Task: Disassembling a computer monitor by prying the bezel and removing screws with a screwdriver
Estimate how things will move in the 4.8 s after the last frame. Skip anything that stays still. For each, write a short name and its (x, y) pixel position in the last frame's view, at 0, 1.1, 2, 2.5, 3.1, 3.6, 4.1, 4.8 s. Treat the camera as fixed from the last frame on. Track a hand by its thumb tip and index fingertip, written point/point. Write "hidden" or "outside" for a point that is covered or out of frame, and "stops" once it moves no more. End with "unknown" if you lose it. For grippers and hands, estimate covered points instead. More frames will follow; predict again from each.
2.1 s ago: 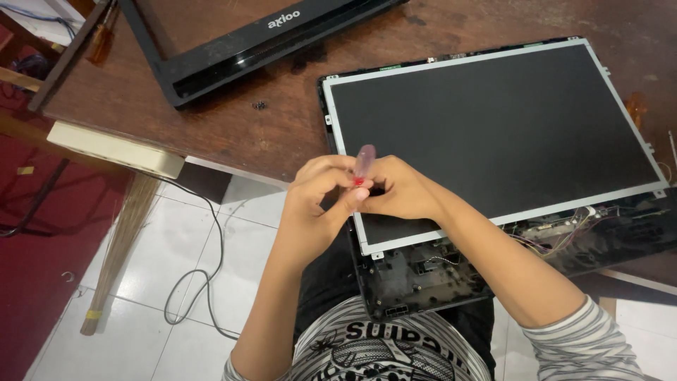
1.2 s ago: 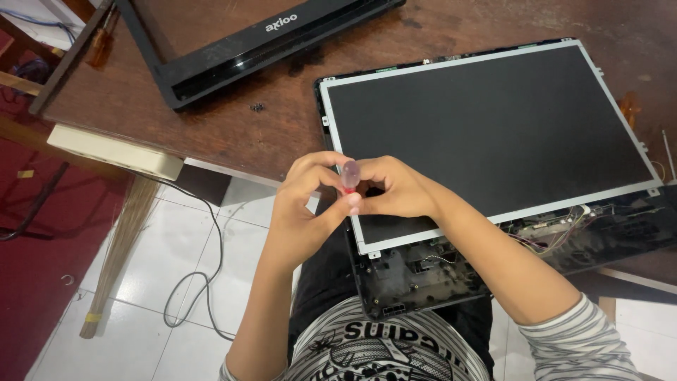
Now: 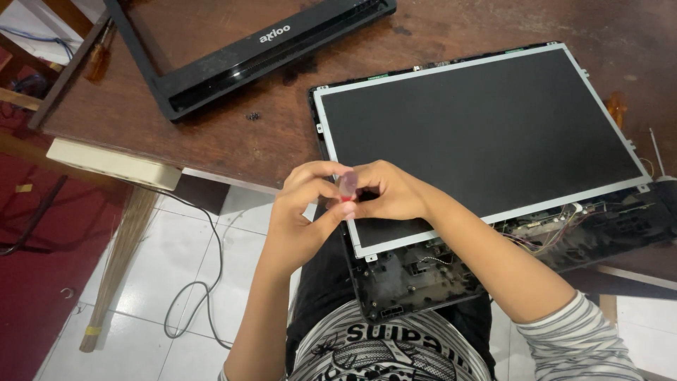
screwdriver with clear and red handle: (347, 197) (369, 146) (385, 159) (381, 164) (380, 160) (412, 131) (398, 143) (381, 185)
opened monitor with LCD panel: (480, 163) (480, 163) (480, 163) (480, 163) (480, 163) (480, 163) (498, 199) (502, 202)
small dark screw: hidden (344, 206) (278, 161) (249, 142) hidden hidden hidden hidden
left hand: (355, 202)/(347, 203) (350, 214)/(343, 207) (251, 164)/(255, 159) (253, 166)/(248, 145) (243, 173)/(246, 150) (310, 200)/(304, 180) (389, 264)/(377, 256) (392, 282)/(399, 281)
right hand: (341, 216)/(344, 213) (346, 193)/(343, 193) (354, 206)/(352, 211) (351, 211)/(349, 216) (350, 208)/(346, 211) (368, 159)/(364, 165) (365, 182)/(363, 183) (350, 214)/(354, 224)

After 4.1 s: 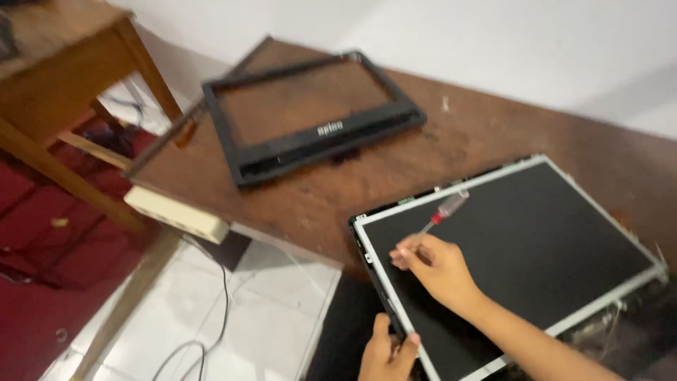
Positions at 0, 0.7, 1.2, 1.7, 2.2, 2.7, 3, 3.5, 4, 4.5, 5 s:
screwdriver with clear and red handle: (434, 221) (419, 255) (388, 288) (382, 274) (400, 302) (408, 286) (402, 287) (403, 285) (395, 291) (398, 293) (394, 288)
opened monitor with LCD panel: (524, 284) (529, 287) (535, 293) stops
left hand: (415, 338)/(403, 329) (422, 355)/(428, 356) (370, 283)/(374, 280) (411, 274)/(399, 265) (421, 304)/(401, 297) (412, 292)/(412, 271) (405, 291)/(409, 273) (411, 299)/(405, 288) (410, 298)/(394, 296) (407, 301)/(394, 299) (399, 296)/(396, 297)
right hand: (401, 251)/(399, 252) (388, 279)/(391, 289) (407, 296)/(387, 305) (401, 299)/(393, 307) (390, 306)/(385, 310) (395, 304)/(388, 314) (391, 301)/(391, 308) (391, 300)/(382, 308) (388, 303)/(393, 301) (388, 306)/(392, 304) (386, 305)/(388, 305)

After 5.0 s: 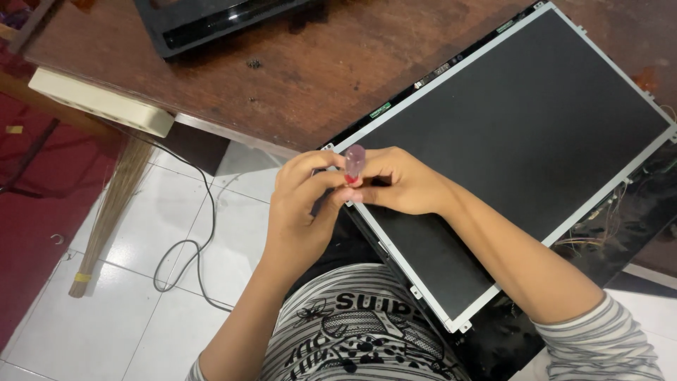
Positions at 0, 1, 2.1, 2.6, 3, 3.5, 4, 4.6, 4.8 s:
screwdriver with clear and red handle: (351, 178) (351, 171) (349, 176) (350, 168) (349, 177) (354, 147) (387, 94) (421, 105) (415, 106)
small dark screw: hidden hidden hidden hidden hidden hidden (373, 181) (327, 148) (257, 113)
left hand: (355, 187)/(351, 187) (355, 185)/(352, 183) (360, 189)/(345, 185) (350, 186)/(351, 181) (360, 188)/(346, 186) (322, 186)/(328, 173) (380, 202)/(363, 181) (326, 147)/(316, 147) (257, 109)/(249, 111)
right hand: (344, 198)/(346, 198) (346, 191)/(342, 194) (343, 194)/(337, 196) (345, 199)/(339, 198) (346, 197)/(343, 199) (344, 192)/(338, 190) (376, 153)/(367, 154) (382, 150)/(375, 151) (382, 156)/(375, 157)

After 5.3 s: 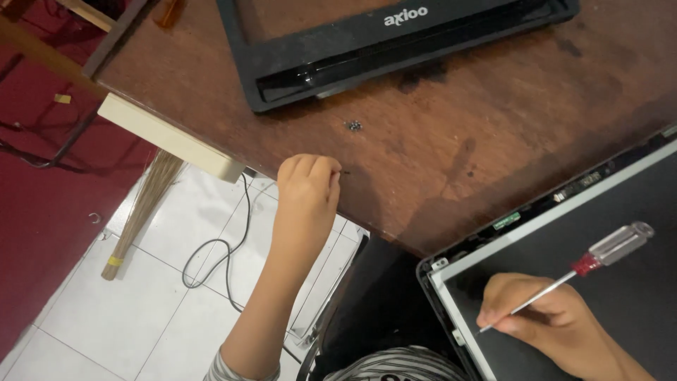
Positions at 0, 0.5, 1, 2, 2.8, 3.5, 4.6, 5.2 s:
screwdriver with clear and red handle: (575, 272) (569, 269) (571, 274) (582, 278) (511, 246) (478, 242) (489, 291) (481, 276)
opened monitor with LCD panel: (635, 307) (635, 307) (635, 307) (635, 307) (662, 330) outside stops
left hand: (332, 172)/(336, 173) (325, 179)/(345, 165) (333, 173)/(340, 165) (411, 262)/(411, 234) (441, 302)/(436, 272) (562, 361)/(555, 248) (533, 357)/(523, 299) (505, 313)/(498, 303)
right hand: (499, 321)/(487, 323) (494, 319)/(481, 323) (494, 323)/(481, 324) (487, 307)/(476, 311) (451, 275)/(450, 282) (463, 274)/(456, 294) (474, 280)/(447, 299) (450, 277)/(461, 293)

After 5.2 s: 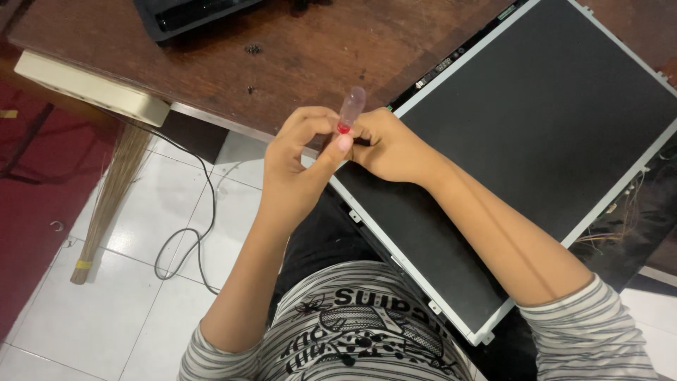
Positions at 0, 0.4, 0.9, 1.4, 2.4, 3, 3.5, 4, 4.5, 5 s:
screwdriver with clear and red handle: (344, 129) (341, 134) (334, 135) (334, 124) (331, 124) (332, 126) (333, 127) (328, 126) (328, 124) (326, 129)
left hand: (351, 139)/(346, 135) (351, 142)/(339, 138) (348, 144)/(332, 145) (340, 144)/(340, 136) (339, 141)/(330, 137) (340, 143)/(329, 139) (342, 144)/(329, 137) (337, 144)/(324, 139) (337, 142)/(326, 137) (339, 144)/(330, 135)
right hand: (336, 151)/(344, 160) (324, 151)/(332, 152) (326, 163)/(334, 154) (327, 150)/(326, 155) (329, 157)/(325, 152) (331, 151)/(330, 153) stops

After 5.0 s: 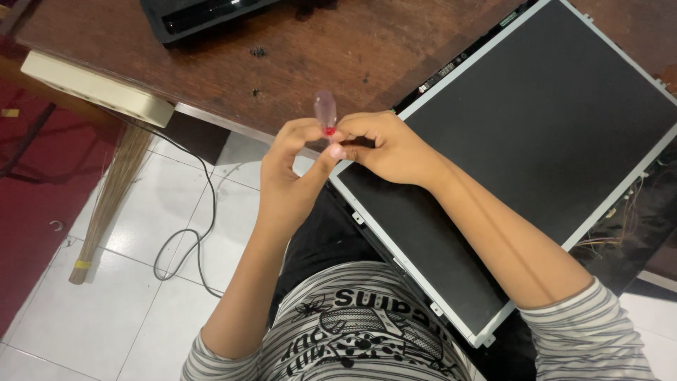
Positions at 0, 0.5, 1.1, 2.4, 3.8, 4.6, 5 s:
screwdriver with clear and red handle: (329, 131) (333, 126) (325, 130) (331, 131) (375, 71) (399, 65) (399, 73)
small dark screw: hidden hidden hidden hidden (354, 162) (263, 97) (259, 91)
left hand: (343, 146)/(333, 137) (338, 145)/(333, 139) (339, 146)/(325, 143) (344, 146)/(331, 142) (366, 176)/(347, 159) (266, 96)/(256, 98) (259, 99)/(253, 91)
right hand: (333, 152)/(330, 153) (335, 158)/(330, 154) (333, 159)/(329, 156) (336, 153)/(332, 156) (354, 134)/(351, 121) (360, 130)/(364, 119) (364, 135)/(365, 124)

